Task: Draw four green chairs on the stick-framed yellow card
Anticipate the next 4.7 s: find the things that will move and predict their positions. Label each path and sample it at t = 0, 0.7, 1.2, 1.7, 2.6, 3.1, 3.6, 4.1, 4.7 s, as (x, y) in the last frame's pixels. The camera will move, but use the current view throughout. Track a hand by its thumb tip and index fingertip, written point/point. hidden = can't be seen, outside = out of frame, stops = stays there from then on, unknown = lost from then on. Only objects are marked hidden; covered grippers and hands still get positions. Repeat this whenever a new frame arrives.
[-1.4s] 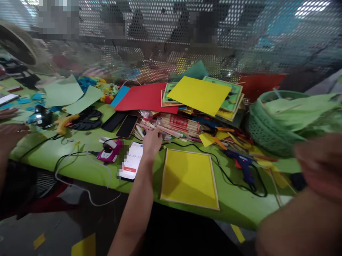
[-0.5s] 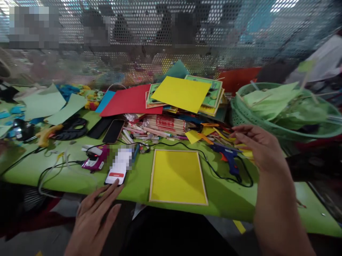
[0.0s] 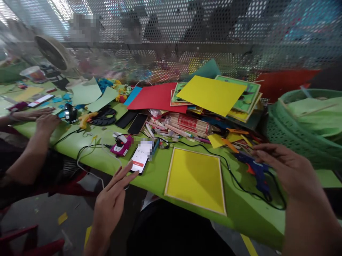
white marker with green end: hidden hidden hidden hidden hidden (185, 134) (193, 136) (200, 158) (213, 168)
left hand: (123, 186)/(137, 172) (182, 172)/(187, 168) (181, 171)/(186, 167) (179, 168)/(184, 165) (180, 170)/(185, 166) (182, 173)/(187, 167) (179, 169)/(183, 163) (185, 159)/(188, 152) (198, 172)/(193, 173)
right hand: (255, 152)/(254, 148) (196, 139)/(192, 138) (184, 132)/(185, 133) (195, 136)/(196, 137) (192, 134)/(191, 134) (194, 135)/(193, 135) (198, 136)/(200, 135) (212, 158)/(213, 154) (210, 162)/(205, 166)

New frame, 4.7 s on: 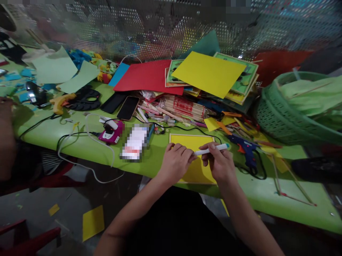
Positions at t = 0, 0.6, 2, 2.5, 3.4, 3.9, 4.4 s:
white marker with green end: (211, 150) (215, 156) (229, 158) (221, 151) (191, 142) stops
left hand: (196, 155)/(190, 156) (200, 163)/(193, 164) (171, 163)/(173, 164) (174, 166)/(175, 166) stops
right hand: (209, 144)/(203, 149) (212, 149)/(211, 154) (229, 158)/(223, 154) (215, 149)/(212, 146) (183, 140)/(189, 141) stops

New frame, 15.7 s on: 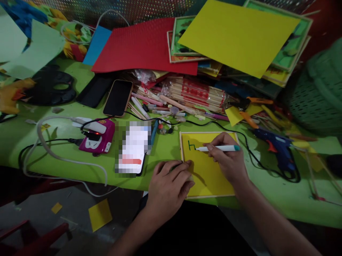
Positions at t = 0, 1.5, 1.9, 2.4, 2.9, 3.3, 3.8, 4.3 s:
right hand: (207, 144)/(213, 148) (201, 142)/(207, 143) (200, 142)/(207, 143) (201, 143)/(207, 144) (203, 146)/(208, 146) (203, 147)/(209, 148) stops

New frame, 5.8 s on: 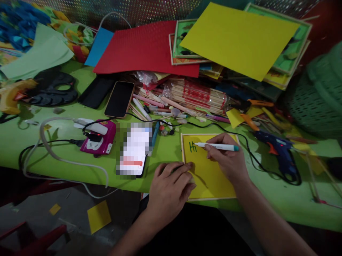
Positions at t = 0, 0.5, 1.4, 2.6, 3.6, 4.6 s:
white marker with green end: (216, 146) (216, 147) (217, 147) (219, 146) (222, 148) (223, 146)
right hand: (204, 144)/(209, 145) (204, 144)/(209, 145) (205, 145)/(209, 146) (208, 144)/(213, 145) (209, 146)/(214, 149) (212, 143)/(216, 144)

